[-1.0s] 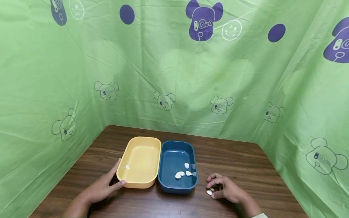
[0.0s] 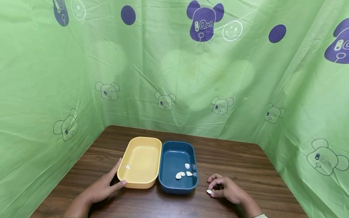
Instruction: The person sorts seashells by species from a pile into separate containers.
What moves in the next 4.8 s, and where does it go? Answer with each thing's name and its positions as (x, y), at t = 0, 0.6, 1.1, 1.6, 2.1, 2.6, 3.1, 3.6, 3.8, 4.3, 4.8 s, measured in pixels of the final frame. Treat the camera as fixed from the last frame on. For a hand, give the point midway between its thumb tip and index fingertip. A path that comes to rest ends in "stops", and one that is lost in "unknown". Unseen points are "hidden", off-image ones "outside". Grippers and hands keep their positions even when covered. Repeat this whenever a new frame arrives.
white oval seashell: (209, 191) (209, 186) (211, 181) (209, 174) (198, 165) (184, 160) (172, 158) (161, 160) (157, 160) (150, 160) (140, 180)
right hand: (210, 195) (210, 191) (211, 185) (209, 176) (197, 167) (183, 162) (171, 161) (159, 162) (155, 163) (148, 162) (151, 161)

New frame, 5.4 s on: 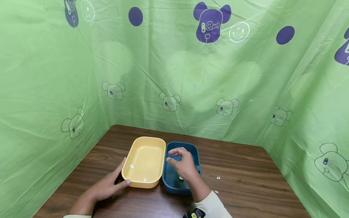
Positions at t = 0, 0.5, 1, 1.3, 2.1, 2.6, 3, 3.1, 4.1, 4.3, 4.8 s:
right hand: (166, 157) (179, 156) (189, 158) (196, 161) (213, 167) (216, 168) (217, 172) (218, 173) (217, 179) stops

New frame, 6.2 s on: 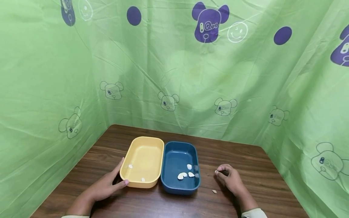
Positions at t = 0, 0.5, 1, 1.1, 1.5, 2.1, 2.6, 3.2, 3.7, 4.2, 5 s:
small round white seashell: (216, 171) (214, 165) (205, 155) (202, 155) (191, 157) (169, 159) (160, 161) (155, 176) stops
right hand: (217, 173) (214, 166) (205, 157) (202, 156) (190, 158) (169, 161) (158, 162) (156, 162) (162, 162) (172, 163) (194, 167)

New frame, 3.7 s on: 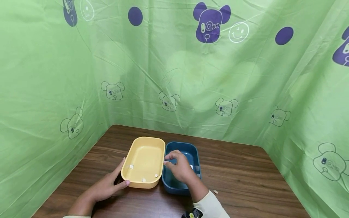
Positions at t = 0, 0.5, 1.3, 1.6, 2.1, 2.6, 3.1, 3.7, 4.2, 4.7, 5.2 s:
right hand: (163, 163) (173, 163) (195, 167) (203, 170) (211, 173) (214, 178) (214, 185) (215, 193) (214, 194) (215, 192) (215, 189)

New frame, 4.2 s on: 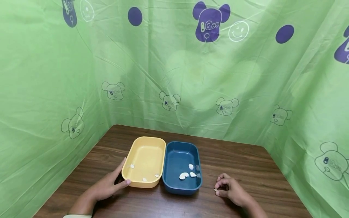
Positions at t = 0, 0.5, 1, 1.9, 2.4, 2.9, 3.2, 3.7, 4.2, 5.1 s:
small narrow beige seashell: (215, 190) (215, 188) (215, 187) (218, 180) (216, 172) (210, 165) (206, 164) (195, 159) (178, 159) (156, 177)
right hand: (215, 193) (215, 191) (216, 188) (219, 181) (217, 172) (211, 165) (206, 164) (195, 160) (179, 160) (160, 162)

